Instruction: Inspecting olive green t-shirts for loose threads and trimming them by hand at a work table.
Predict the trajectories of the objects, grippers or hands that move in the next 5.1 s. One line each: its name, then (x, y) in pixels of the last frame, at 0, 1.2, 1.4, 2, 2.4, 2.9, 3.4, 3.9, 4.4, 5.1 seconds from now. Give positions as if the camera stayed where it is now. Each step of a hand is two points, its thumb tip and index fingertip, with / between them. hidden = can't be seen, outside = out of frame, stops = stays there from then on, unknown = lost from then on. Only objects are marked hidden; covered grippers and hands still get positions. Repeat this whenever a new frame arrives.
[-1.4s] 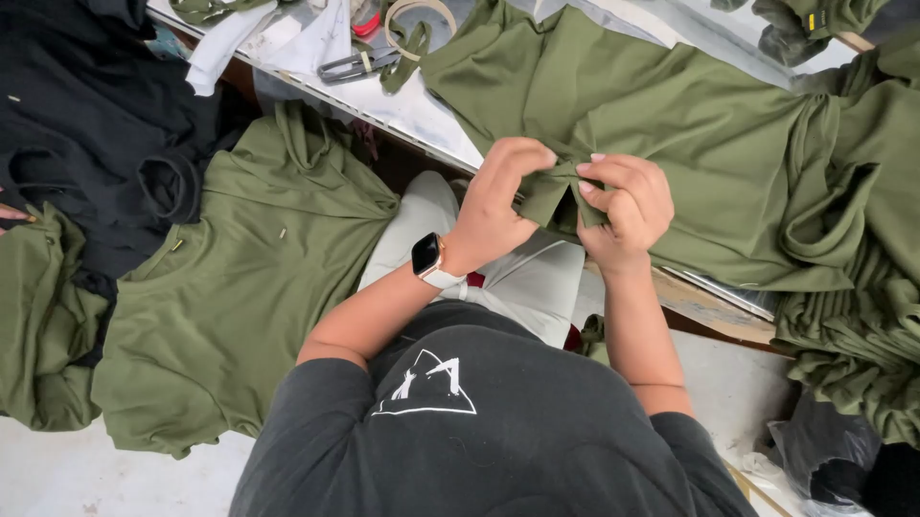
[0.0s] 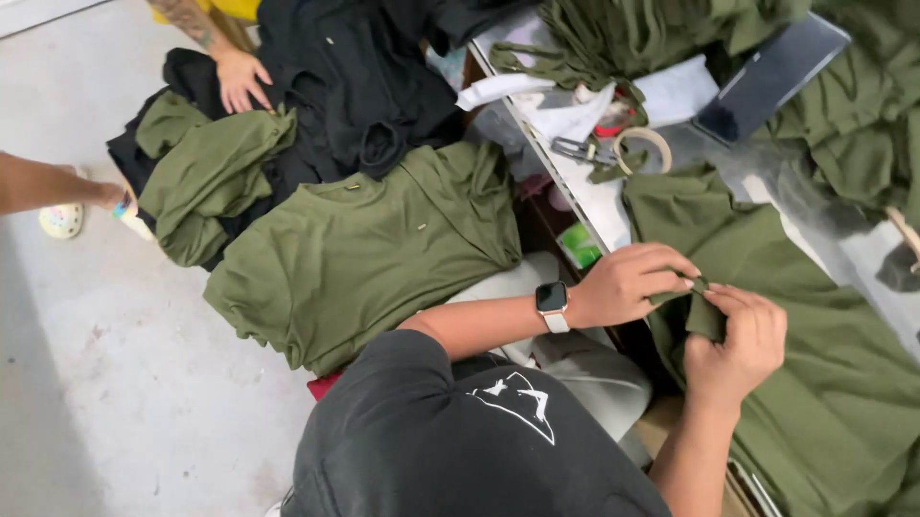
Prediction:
olive green t-shirt: (805, 359) (829, 354) (831, 354) (818, 353) (825, 348) (831, 352) (850, 368) (839, 363) (824, 355) (823, 359)
left hand: (681, 284)/(683, 288) (691, 282)/(708, 290) (689, 284)/(713, 291) (667, 278)/(693, 277) (702, 311)/(711, 296) (710, 288)/(719, 270) (722, 295)/(714, 305) (719, 300)/(711, 303) stops
right hand: (731, 318)/(711, 300) (751, 307)/(733, 297) (754, 308)/(726, 301) (751, 305)/(726, 294) (754, 308)/(738, 300) (753, 314)/(730, 298) (762, 307)/(756, 302) (749, 300)/(738, 303) (728, 331)/(713, 324) (720, 330)/(726, 314)

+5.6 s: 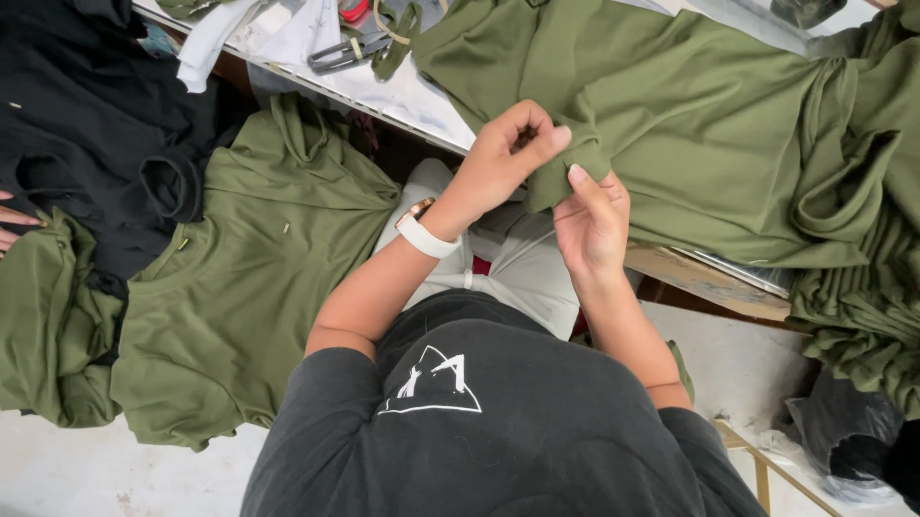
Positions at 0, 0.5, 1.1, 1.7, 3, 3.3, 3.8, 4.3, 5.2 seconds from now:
left hand: (564, 131)/(553, 146) (561, 124)/(539, 144) (555, 126)/(547, 143) (552, 133)/(550, 148) (566, 169)/(554, 151) (567, 172)/(552, 150) (547, 147)/(540, 138) (530, 121)/(533, 134) (540, 142)/(531, 132)
right hand: (577, 169)/(573, 149) (573, 181)/(572, 142) (578, 169)/(574, 153) (568, 179)/(573, 157) (556, 192)/(570, 166) (558, 189)/(570, 165) (566, 162)/(572, 137) (552, 155)/(563, 139) (553, 161)/(561, 141)

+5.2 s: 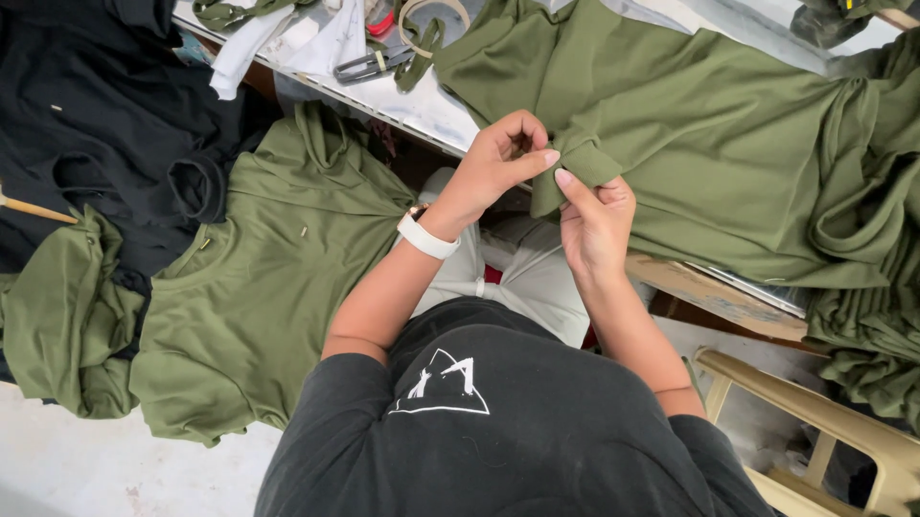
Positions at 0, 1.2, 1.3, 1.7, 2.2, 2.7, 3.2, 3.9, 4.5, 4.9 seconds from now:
left hand: (555, 157)/(546, 146) (555, 152)/(545, 144) (558, 153)/(544, 144) (549, 155)/(536, 150) (548, 150)/(547, 144) (560, 166)/(538, 122) (529, 133)/(553, 144) (560, 166)/(563, 167) (559, 162)/(579, 157) (559, 171)/(570, 173)
right hand: (567, 175)/(576, 155) (581, 151)/(581, 146) (573, 147)/(578, 140) (579, 138)/(581, 137) (594, 207)/(615, 197) (579, 145)/(568, 135) (598, 160)/(574, 147) (637, 172)/(593, 164) (595, 170)/(597, 167) (594, 172)/(596, 177)

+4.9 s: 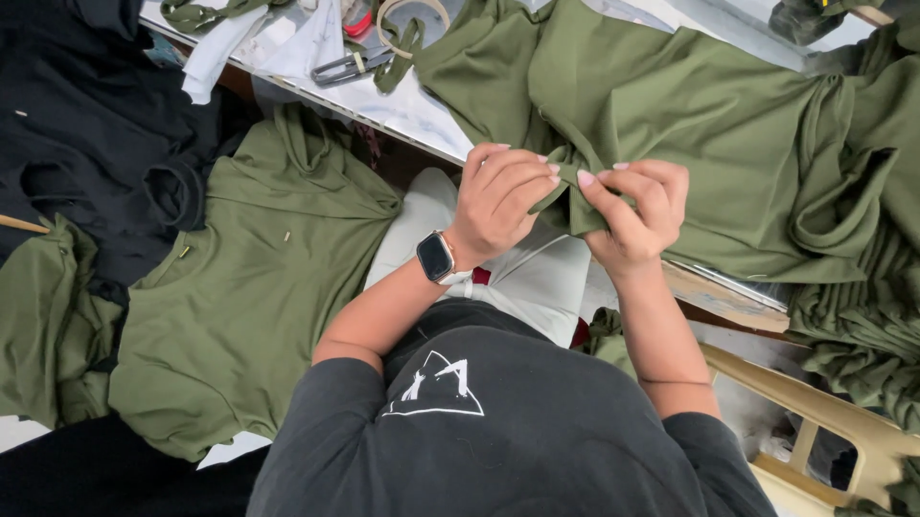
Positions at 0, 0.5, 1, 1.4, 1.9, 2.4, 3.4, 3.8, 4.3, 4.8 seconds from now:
olive green t-shirt: (681, 138) (680, 141) (717, 149) (720, 154) (713, 152) (707, 160) (733, 167) (726, 165) (728, 164) (735, 161)
left hand: (547, 176)/(558, 178) (558, 157)/(564, 155) (529, 109)/(529, 118) (540, 111)/(538, 128) (560, 128)/(559, 126) (553, 129)/(549, 141) (546, 152)/(566, 146) (565, 162)/(572, 161) (531, 166)/(577, 164) (518, 150)/(585, 133)
right hand: (582, 176)/(583, 180) (594, 174)/(591, 171) (588, 128)/(591, 108) (591, 141)/(580, 119) (582, 129)/(583, 128) (573, 125)/(577, 136) (611, 140)/(603, 120) (599, 211)/(583, 130) (599, 126)/(596, 125) (622, 139)/(601, 150)

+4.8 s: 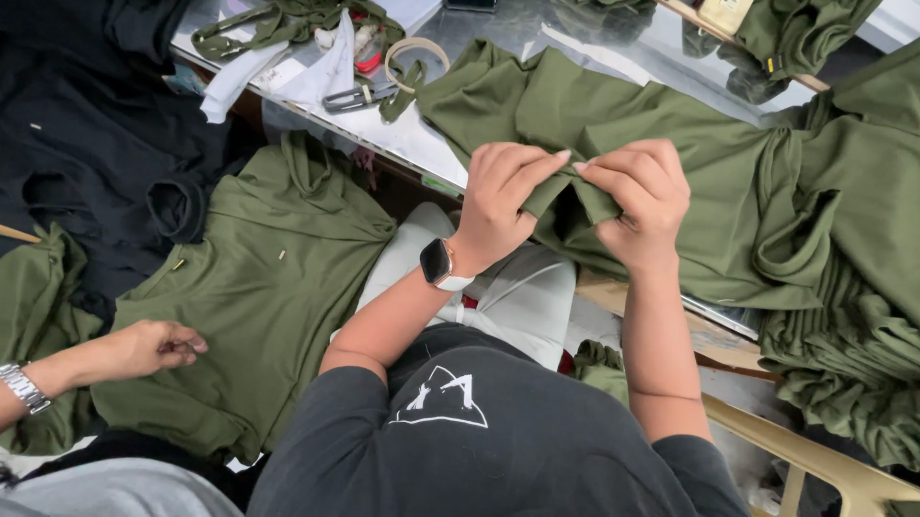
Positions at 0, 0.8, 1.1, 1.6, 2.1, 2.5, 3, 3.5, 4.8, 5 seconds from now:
olive green t-shirt: (694, 182) (689, 178) (689, 179) (675, 187) (697, 170) (657, 171) (661, 175) (663, 177) (649, 170) (649, 170)
left hand: (508, 171)/(567, 155) (522, 180)/(564, 176) (539, 175)/(561, 170) (520, 176)/(547, 169) (482, 129)/(474, 123) (456, 138)/(445, 133) (479, 179)/(479, 164) (479, 184)/(507, 200) (490, 178)/(498, 196) (485, 169)/(497, 186)
right hand: (599, 163)/(581, 172) (578, 185)/(582, 185) (580, 187)/(587, 190) (600, 179)/(573, 170) (611, 165)/(598, 162) (596, 258)/(618, 232) (588, 181)/(567, 142) (517, 116)/(525, 133) (579, 157)/(581, 157) (578, 158)/(580, 157)

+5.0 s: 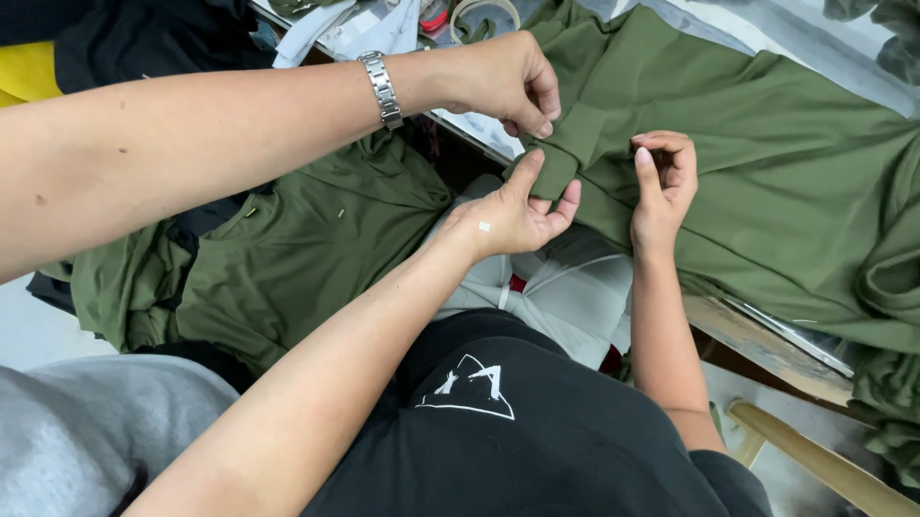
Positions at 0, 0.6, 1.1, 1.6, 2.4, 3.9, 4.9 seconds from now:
olive green t-shirt: (726, 172) (726, 172) (726, 172) (726, 172) (726, 172) (688, 171) (722, 206)
left hand: (533, 152)/(546, 171) (536, 155)/(549, 173) (532, 155)/(551, 171) (461, 208)/(480, 213) (482, 211)/(477, 219) (535, 209)/(502, 134) (536, 196)/(535, 194)
right hand: (641, 147)/(645, 146) (639, 147)/(642, 146) (637, 147)/(640, 146) (633, 142)/(635, 143) (621, 148)/(623, 148) (560, 167)/(542, 158) (558, 216)/(558, 219)

